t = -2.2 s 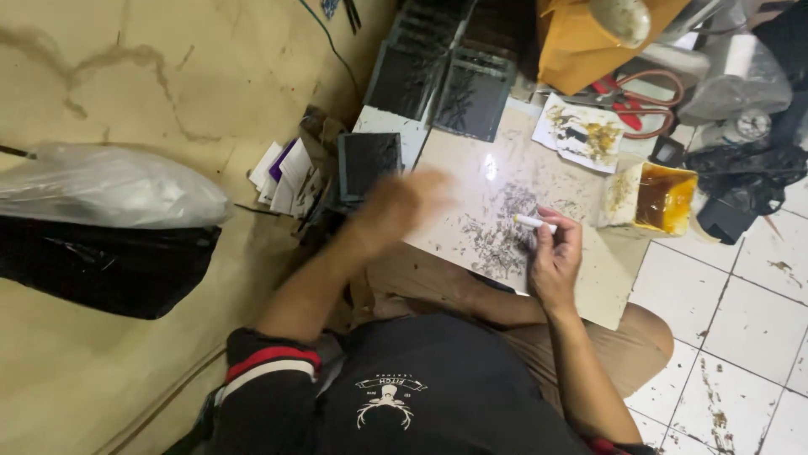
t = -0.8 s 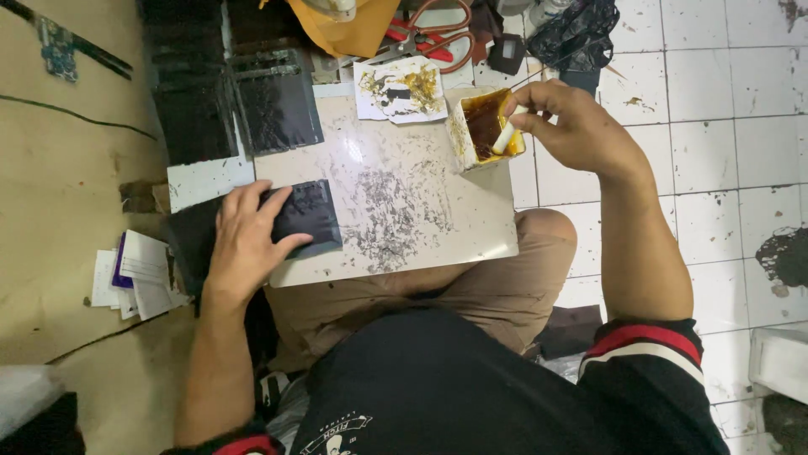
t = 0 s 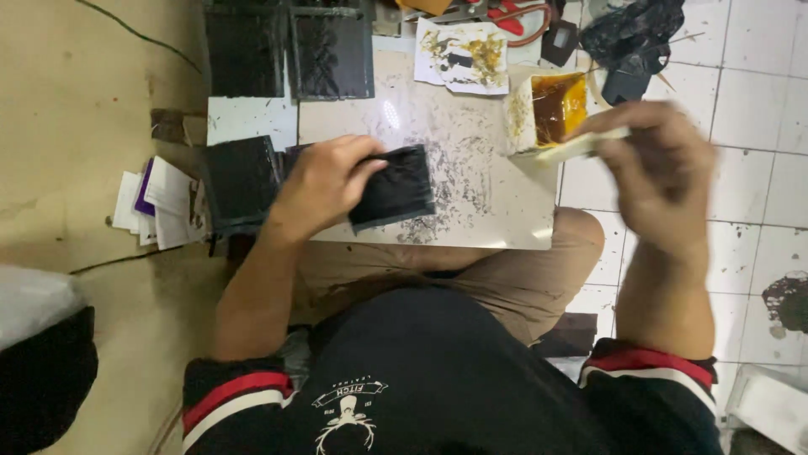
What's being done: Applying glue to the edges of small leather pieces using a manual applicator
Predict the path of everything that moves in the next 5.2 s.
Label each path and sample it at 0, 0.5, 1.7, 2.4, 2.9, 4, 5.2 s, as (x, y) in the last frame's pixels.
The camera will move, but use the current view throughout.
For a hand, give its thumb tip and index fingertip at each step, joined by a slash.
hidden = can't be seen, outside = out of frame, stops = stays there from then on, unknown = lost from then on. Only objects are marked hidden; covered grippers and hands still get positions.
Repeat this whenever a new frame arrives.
white glue applicator stick: (581, 144) (442, 144) (434, 198) (431, 149) (432, 155) (431, 188) (434, 205)
black leather wallet piece: (309, 171) (317, 186) stops
left hand: (377, 165)/(382, 158) (414, 179)/(411, 153) (414, 194)/(408, 158) stops
right hand: (599, 149)/(608, 126) (449, 140)/(445, 137) (446, 210)/(434, 190) (437, 150)/(428, 140) (439, 149)/(432, 144) (440, 198)/(426, 181) (439, 213)/(433, 194)

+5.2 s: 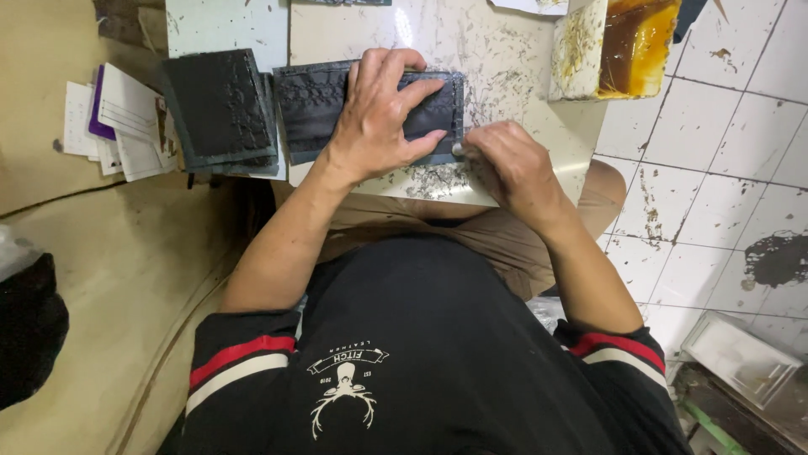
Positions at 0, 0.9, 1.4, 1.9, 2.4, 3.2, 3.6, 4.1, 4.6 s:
white glue applicator stick: (465, 149) (461, 148) (459, 141) (463, 142) (462, 146) (487, 135) (465, 109) (486, 53) (523, 17)
black leather wallet piece: (415, 119) (416, 118) (415, 117) (417, 118) (416, 118) (416, 119) (415, 112) (414, 110) (431, 102)
left hand: (439, 131)/(440, 83) (440, 129)/(438, 84) (439, 131)/(439, 84) (440, 130)/(440, 84) (439, 131)/(439, 84) (438, 131)/(439, 84) (438, 126)/(439, 75) (435, 129)/(440, 71) (431, 85)/(427, 72)
right hand: (468, 160)/(465, 135) (469, 160)/(459, 145) (470, 156)/(460, 136) (480, 154)/(461, 136) (470, 160)/(459, 145) (492, 147)/(491, 119) (474, 121)/(469, 100) (485, 61)/(481, 40) (525, 22)/(523, 9)

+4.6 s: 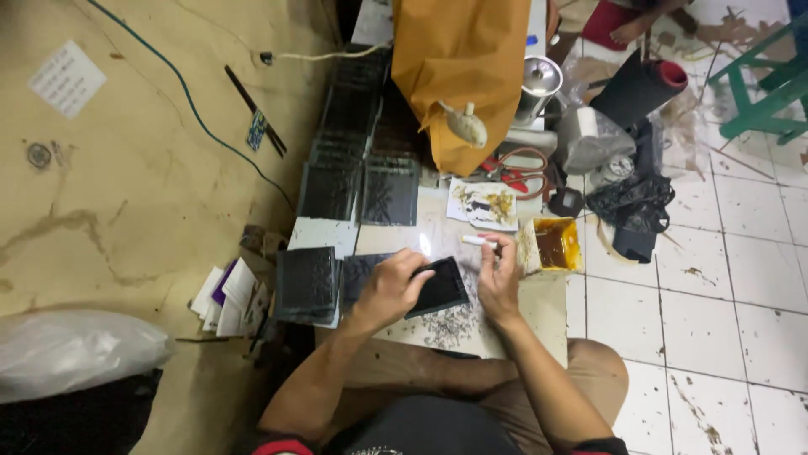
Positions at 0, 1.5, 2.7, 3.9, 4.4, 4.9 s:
white glue applicator stick: (478, 240) (454, 228) (448, 236) (452, 233) stops
black leather wallet piece: (434, 286) (394, 252) (344, 114) (347, 120) (350, 117) (346, 112)
left hand: (433, 275)/(431, 269) (372, 233)/(374, 229) (320, 105)/(318, 103) (357, 133)/(313, 105) (329, 112)/(318, 107) (321, 109)/(321, 112)
right hand: (479, 242)/(479, 237) (457, 230)/(459, 224) (454, 242)/(455, 232) (452, 234)/(454, 228) stops

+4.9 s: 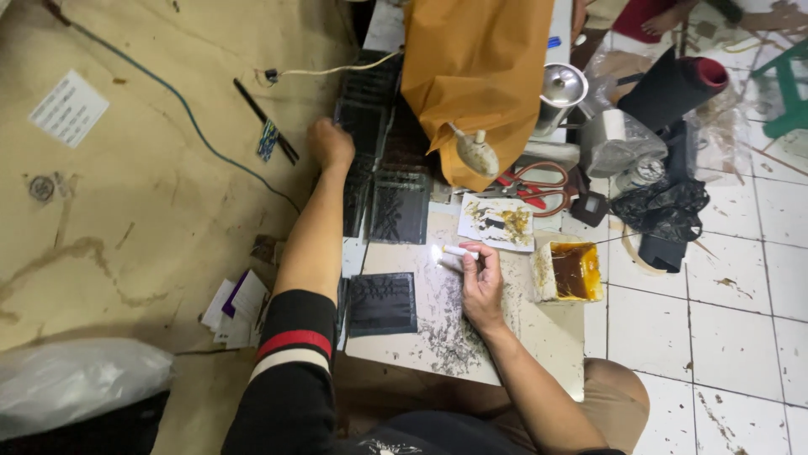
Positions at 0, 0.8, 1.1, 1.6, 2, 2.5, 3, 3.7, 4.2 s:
white glue applicator stick: (461, 252) (475, 251) (478, 256) (479, 267) (477, 261) (476, 262) (476, 258) (478, 259) (483, 259)
left hand: (334, 125)/(333, 128) (458, 319)/(465, 292) (456, 331)/(469, 310) (453, 320)/(457, 316) (459, 320)/(457, 318) (464, 319)/(455, 320) (466, 301)/(463, 302) (461, 325)/(462, 309) (465, 279)/(469, 284)
right hand: (461, 253)/(462, 247) (484, 255)/(485, 249) (487, 260)/(489, 254) (488, 266)/(490, 262) (486, 264)/(487, 258) (485, 263)/(487, 259) (484, 263)/(485, 257) (484, 267)/(485, 259) (497, 265)/(493, 261)

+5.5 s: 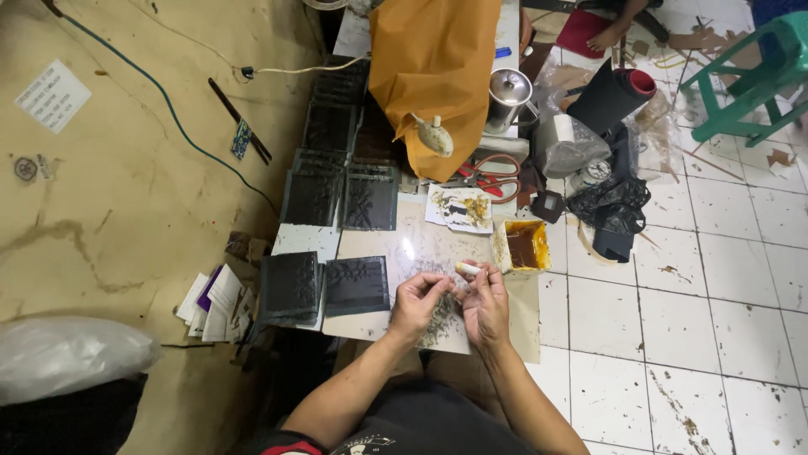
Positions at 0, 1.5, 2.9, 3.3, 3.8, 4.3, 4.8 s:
white glue applicator stick: (470, 269) (480, 263) (528, 247) (522, 244) (538, 259) (628, 280) (445, 259)
black leather wallet piece: (357, 286) (363, 285) (421, 284) (421, 283) (419, 285) stops
left hand: (449, 280)/(451, 278) (375, 278)/(363, 255) (430, 270)/(427, 259) (430, 271)/(426, 258) (433, 274)/(426, 261) stops
right hand: (487, 269)/(482, 266) (497, 264)/(491, 261) (533, 244)/(528, 241) (525, 241)/(520, 243) (546, 254)/(538, 248) (653, 289)/(637, 267) (447, 255)/(446, 252)

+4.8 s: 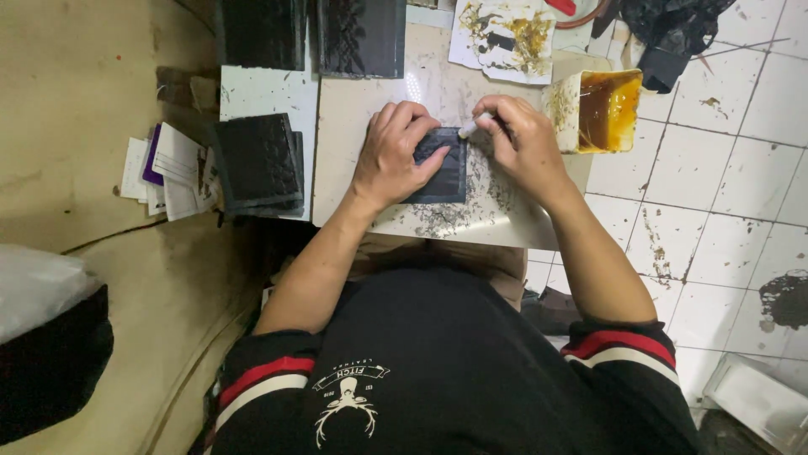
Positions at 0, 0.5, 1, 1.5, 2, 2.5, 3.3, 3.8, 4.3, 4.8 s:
white glue applicator stick: (475, 125) (471, 156) (471, 151) (470, 134) (472, 144) (464, 146) (466, 170) (472, 160) (469, 172) (610, 108)
left hand: (446, 150)/(439, 129) (445, 150)/(437, 128) (443, 146)/(435, 126) (445, 150)/(437, 129) (445, 150)/(437, 129) (445, 149)/(437, 128) (442, 145)/(434, 126) (442, 144)/(436, 126) (442, 142)/(436, 122) (435, 122)/(442, 117)
right hand: (478, 120)/(478, 115) (475, 148)/(470, 141) (482, 154)/(476, 139) (472, 127)/(469, 121) (477, 140)/(473, 134) (468, 147)/(460, 134) (480, 179)/(466, 157) (481, 175)/(469, 148) (482, 183)/(471, 159) (622, 107)/(613, 98)

